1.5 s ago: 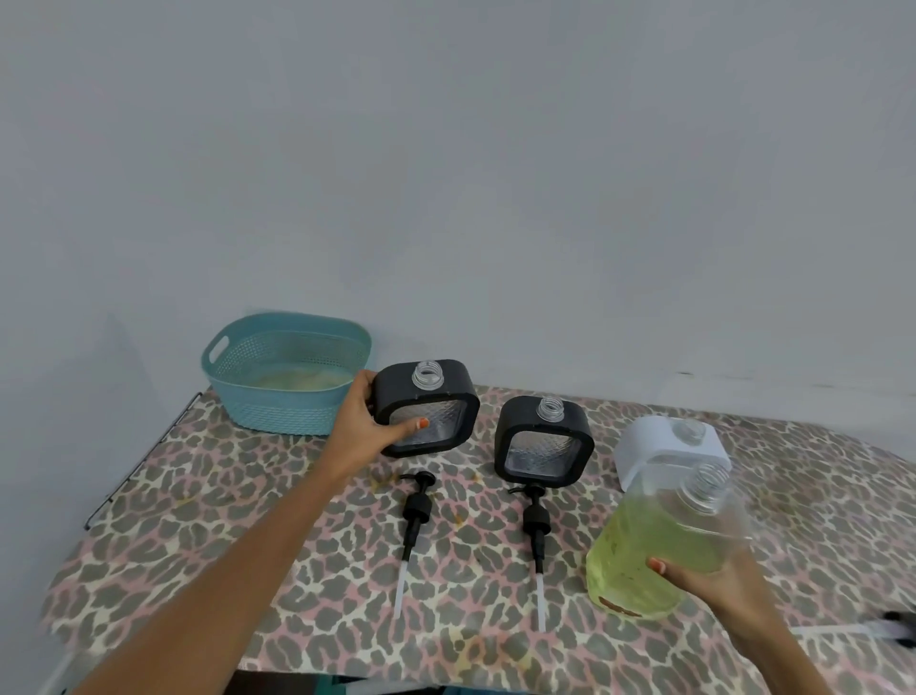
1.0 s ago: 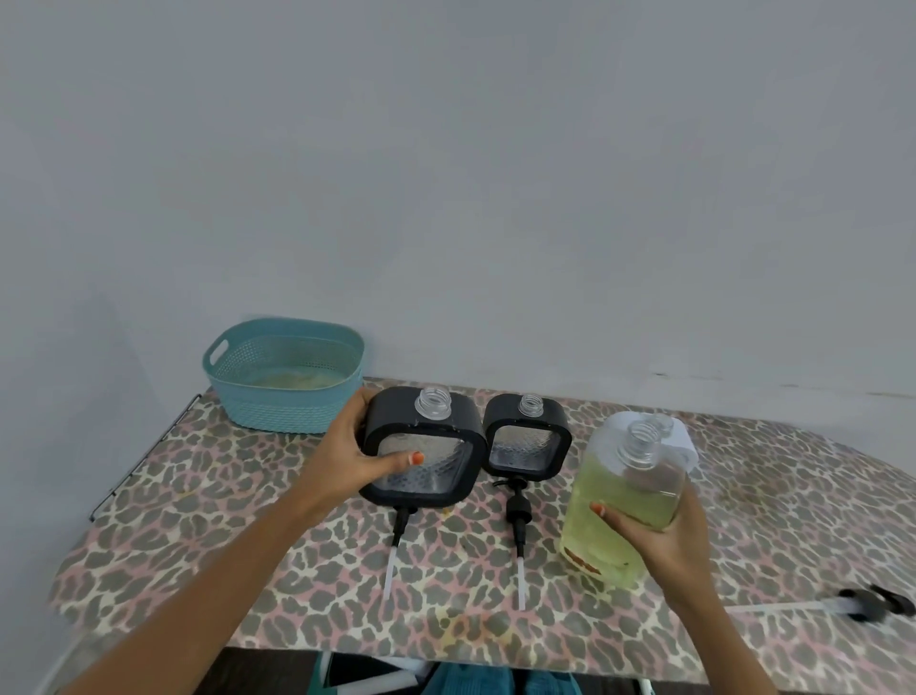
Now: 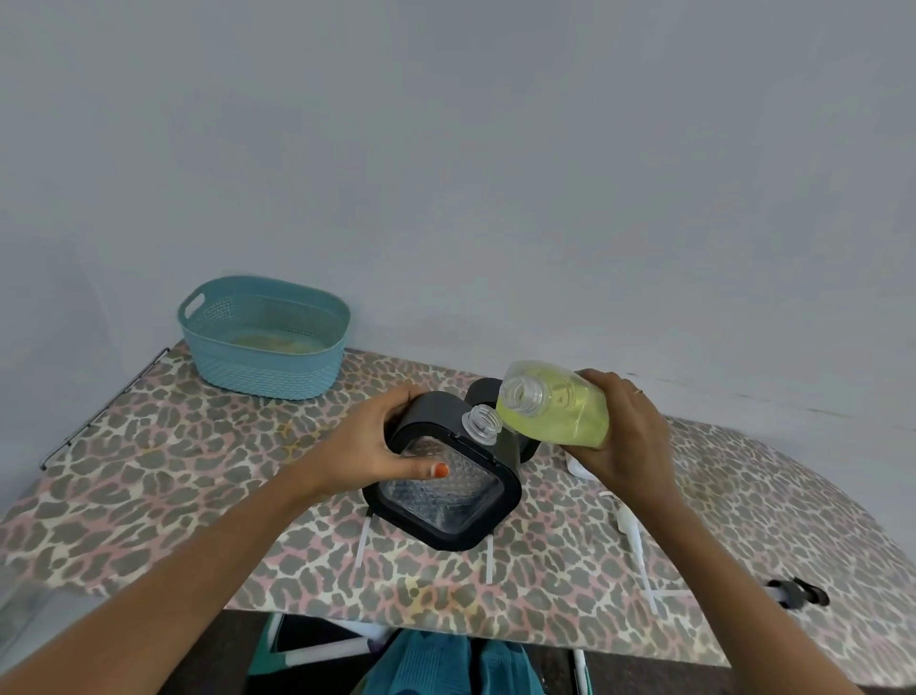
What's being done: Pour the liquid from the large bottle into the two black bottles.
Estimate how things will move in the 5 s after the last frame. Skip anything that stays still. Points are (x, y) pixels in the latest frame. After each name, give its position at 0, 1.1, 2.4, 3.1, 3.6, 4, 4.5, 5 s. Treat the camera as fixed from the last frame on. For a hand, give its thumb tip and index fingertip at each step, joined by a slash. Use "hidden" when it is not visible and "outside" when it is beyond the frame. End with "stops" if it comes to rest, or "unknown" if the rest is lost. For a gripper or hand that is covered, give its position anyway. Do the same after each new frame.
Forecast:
large clear bottle of yellow liquid: (563, 407) (573, 410) (586, 409) (592, 405) (595, 404) (597, 402) stops
right hand: (550, 422)/(573, 375) (558, 414)/(564, 374) (572, 412)/(574, 370) (589, 424)/(580, 369) (589, 424)/(582, 368) (596, 419)/(583, 364) (596, 412)/(587, 361) (595, 415)/(590, 360)

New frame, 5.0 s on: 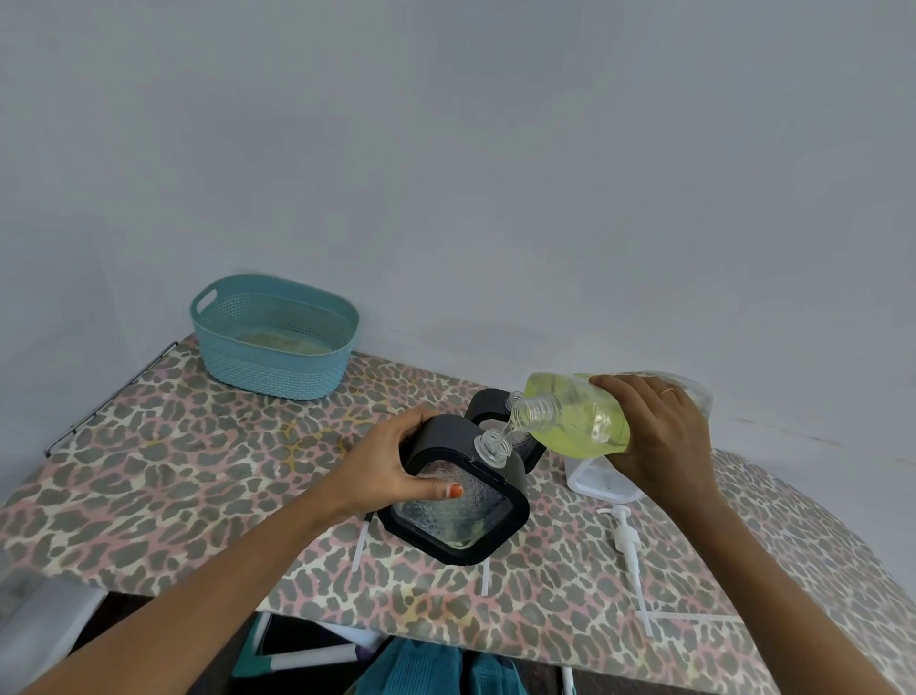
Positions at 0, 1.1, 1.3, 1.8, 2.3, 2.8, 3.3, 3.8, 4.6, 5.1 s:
black square dispenser bottle: (454, 490) (456, 493) (457, 495) (461, 496) (465, 498) (468, 500) (470, 499) (473, 500) stops
large clear bottle of yellow liquid: (607, 414) (611, 411) (612, 412) (615, 412) (617, 413) (619, 414) stops
left hand: (467, 486)/(461, 430) (471, 491)/(463, 428) (473, 490)/(464, 430) (475, 492)/(462, 433) (473, 497)/(466, 437) (476, 498)/(469, 438) (479, 501)/(467, 438) stops
right hand: (599, 431)/(597, 377) (612, 428)/(600, 372) (612, 427)/(601, 372) (613, 427)/(604, 373) (615, 430)/(606, 377) (614, 431)/(608, 377) (619, 430)/(609, 375) stops

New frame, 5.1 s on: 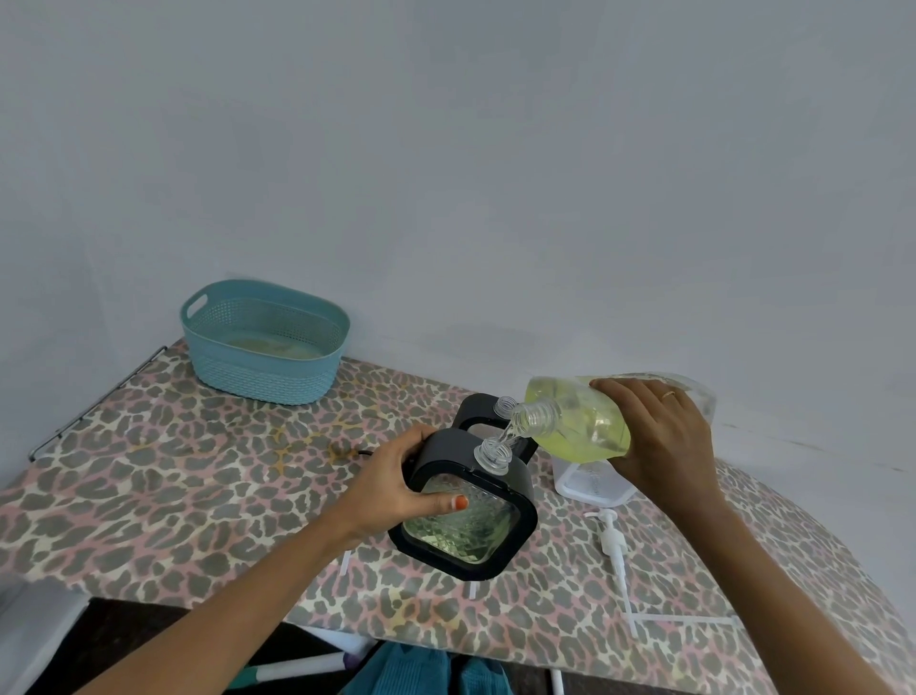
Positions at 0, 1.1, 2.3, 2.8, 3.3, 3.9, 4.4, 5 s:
black square dispenser bottle: (464, 504) (470, 504) (409, 387) (390, 400) stops
black square dispenser bottle: (490, 420) (490, 420) (490, 420) (490, 420) (490, 420) (490, 420) (498, 437) (509, 421)
large clear bottle of yellow liquid: (610, 417) (593, 436) (599, 523) stops
left hand: (473, 502)/(459, 442) (470, 503)/(462, 444) (400, 389)/(392, 352) (381, 404)/(369, 362) (387, 411)/(370, 368) (438, 379)/(440, 354) (498, 444)/(473, 387) (506, 427)/(485, 387)
right hand: (606, 435)/(598, 378) (577, 442)/(591, 400) (564, 521)/(611, 490) unknown

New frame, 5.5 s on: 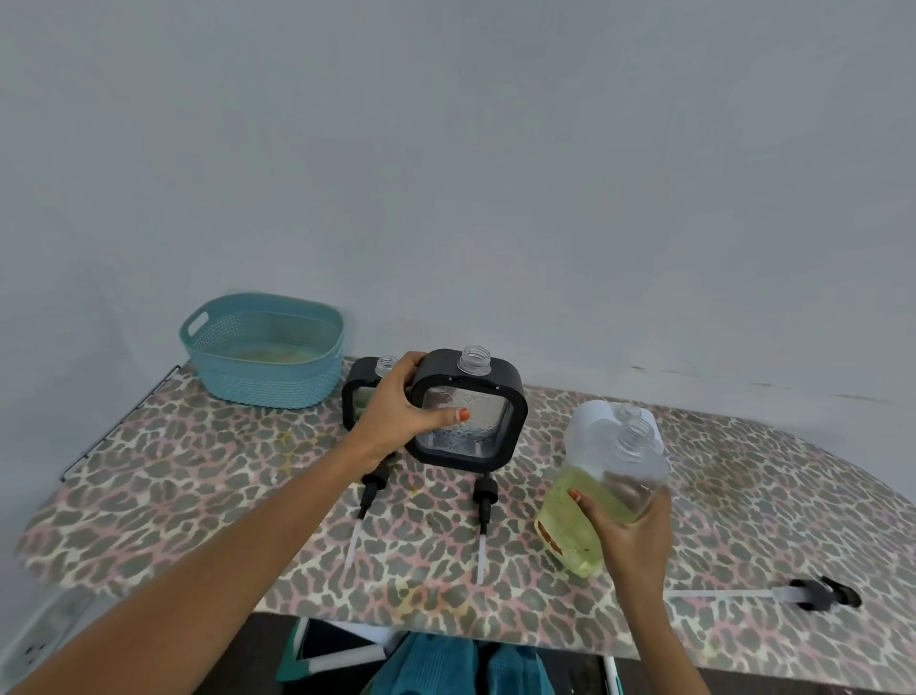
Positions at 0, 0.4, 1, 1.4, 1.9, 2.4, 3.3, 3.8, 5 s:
black square dispenser bottle: (465, 411) (421, 484) (418, 510) (424, 513) (430, 514) (437, 513) (443, 513) (447, 513) (454, 510)
large clear bottle of yellow liquid: (604, 494) (573, 476) (542, 437) (549, 436) (556, 432) (572, 429) (580, 425) (588, 423) (607, 419)
left hand: (464, 414)/(448, 363) (431, 479)/(428, 413) (425, 497)/(427, 441) (434, 501)/(436, 445) (444, 502)/(443, 444) (448, 501)/(447, 447) (453, 502)/(450, 443) (457, 500)/(451, 442) (462, 504)/(458, 444)
right hand: (568, 492)/(623, 470) (541, 492)/(591, 452) (523, 458)/(554, 399) (527, 457)/(553, 400) (534, 441)/(560, 396) (550, 440)/(565, 393) (554, 439)/(569, 388) (565, 434)/(575, 387) (597, 436)/(589, 385)

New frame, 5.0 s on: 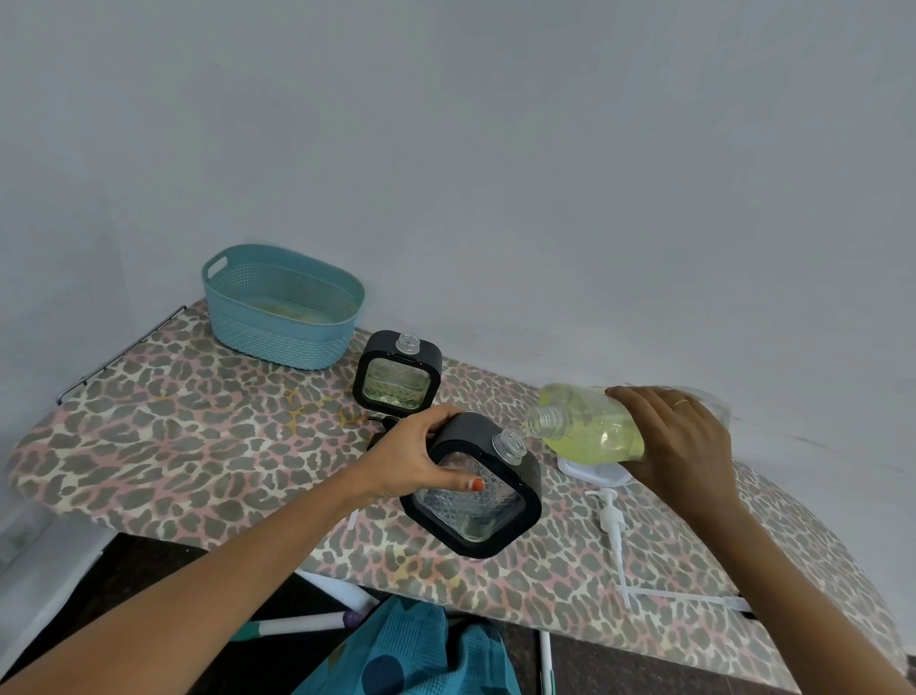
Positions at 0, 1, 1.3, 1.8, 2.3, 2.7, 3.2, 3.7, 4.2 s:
large clear bottle of yellow liquid: (623, 423) (629, 422) (632, 420) (636, 420) stops
right hand: (607, 438)/(614, 389) (619, 433)/(620, 388) (623, 433)/(623, 387) (630, 432)/(625, 389) stops

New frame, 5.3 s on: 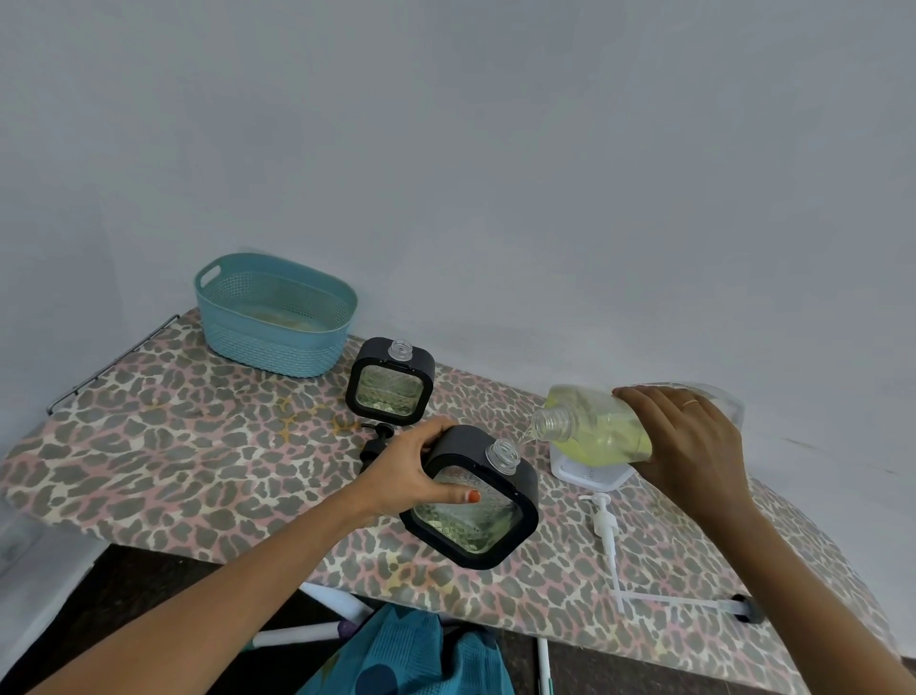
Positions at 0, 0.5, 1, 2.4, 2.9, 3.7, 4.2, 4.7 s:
black square dispenser bottle: (469, 496) (470, 498) (469, 499) (474, 504) (482, 486) (506, 408) (493, 416) (503, 416)
large clear bottle of yellow liquid: (635, 423) (638, 422) (639, 421) (624, 435) (588, 416) (609, 500) stops
left hand: (485, 493)/(476, 436) (484, 497)/(476, 438) (477, 495)/(476, 439) (482, 499)/(480, 443) (486, 481)/(483, 431) (503, 409)/(490, 370) (489, 418)/(477, 379) (510, 415)/(500, 357)
right hand: (624, 437)/(623, 392) (626, 437)/(626, 391) (631, 434)/(626, 390) (614, 451)/(614, 403) (564, 437)/(612, 392) (576, 500)/(634, 477) (571, 503)/(632, 480) (572, 499)/(625, 485)

